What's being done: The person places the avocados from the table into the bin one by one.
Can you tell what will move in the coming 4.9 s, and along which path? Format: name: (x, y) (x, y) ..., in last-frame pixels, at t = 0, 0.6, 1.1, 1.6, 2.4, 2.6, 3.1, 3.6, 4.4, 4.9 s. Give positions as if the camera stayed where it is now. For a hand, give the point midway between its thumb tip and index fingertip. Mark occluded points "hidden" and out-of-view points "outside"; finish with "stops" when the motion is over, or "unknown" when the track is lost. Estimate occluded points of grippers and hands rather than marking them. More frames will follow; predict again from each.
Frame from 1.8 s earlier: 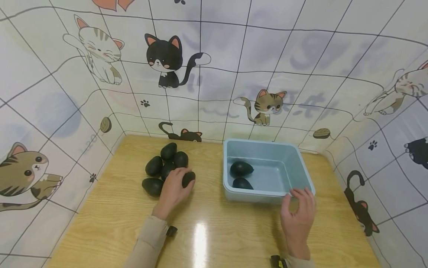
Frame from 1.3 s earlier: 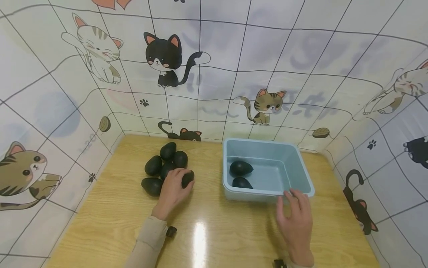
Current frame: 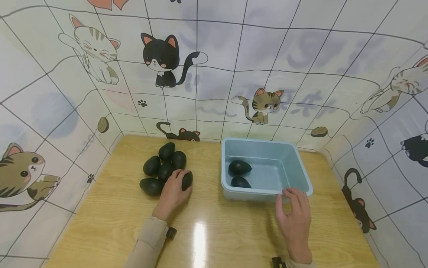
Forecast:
dark green avocado: (186, 180) (186, 181) (187, 181) (186, 179) (187, 174) (189, 172) (190, 164) (197, 157) (215, 151) (224, 149)
left hand: (193, 179) (193, 179) (193, 180) (193, 177) (194, 171) (196, 170) (198, 162) (204, 156) (223, 150) (232, 148)

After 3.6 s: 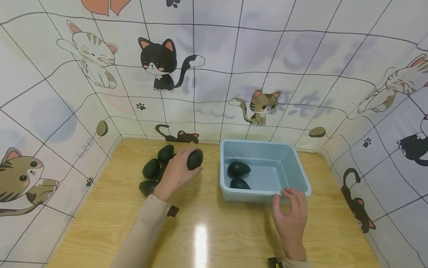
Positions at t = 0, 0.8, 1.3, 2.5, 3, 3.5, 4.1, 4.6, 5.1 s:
dark green avocado: (195, 159) (213, 153) (222, 151) (241, 152) (229, 174) stops
left hand: (202, 158) (221, 152) (230, 150) (249, 151) (249, 152) (242, 152) (234, 154) (227, 156) (221, 161)

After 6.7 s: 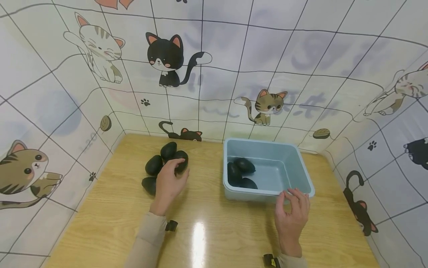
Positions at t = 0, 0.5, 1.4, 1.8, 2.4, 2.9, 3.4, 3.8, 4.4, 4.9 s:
dark green avocado: (152, 185) (152, 185) (155, 184) (158, 187) (160, 189) (160, 187) (161, 183) (164, 179) (168, 173) (174, 165)
left hand: (190, 165) (178, 169) (164, 180) (165, 183) (167, 186) (167, 184) (168, 180) (172, 176) (175, 170) (181, 161)

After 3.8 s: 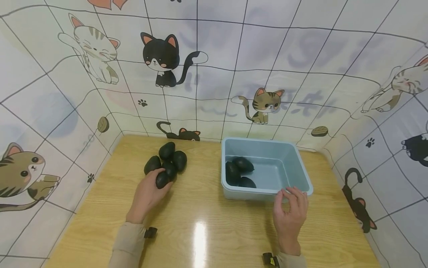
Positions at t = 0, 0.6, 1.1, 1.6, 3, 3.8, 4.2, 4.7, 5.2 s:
dark green avocado: (162, 179) (165, 173) (171, 165) (178, 158) (202, 152) (215, 150) (221, 152) (230, 156) (237, 159)
left hand: (170, 176) (173, 170) (179, 161) (187, 155) (211, 148) (225, 146) (232, 148) (240, 153) (248, 156)

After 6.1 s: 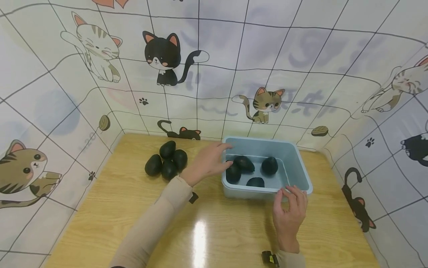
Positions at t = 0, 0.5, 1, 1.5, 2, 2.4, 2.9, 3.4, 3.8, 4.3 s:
left hand: (235, 155) (221, 154) (210, 158) (205, 161) (199, 162) (193, 162) (189, 162) (180, 162) (173, 163) (170, 165)

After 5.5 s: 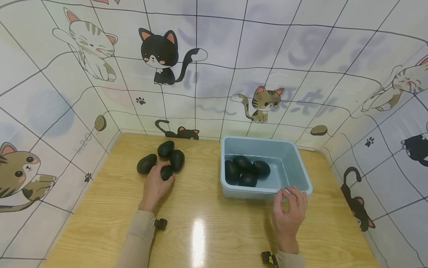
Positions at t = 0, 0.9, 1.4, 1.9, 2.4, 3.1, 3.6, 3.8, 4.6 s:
dark green avocado: (166, 173) (167, 171) (166, 170) (168, 170) (168, 168) (171, 168) (173, 169) (174, 169) (177, 169)
left hand: (173, 171) (174, 169) (174, 168) (175, 167) (176, 165) (179, 165) (181, 165) (183, 165) (186, 165)

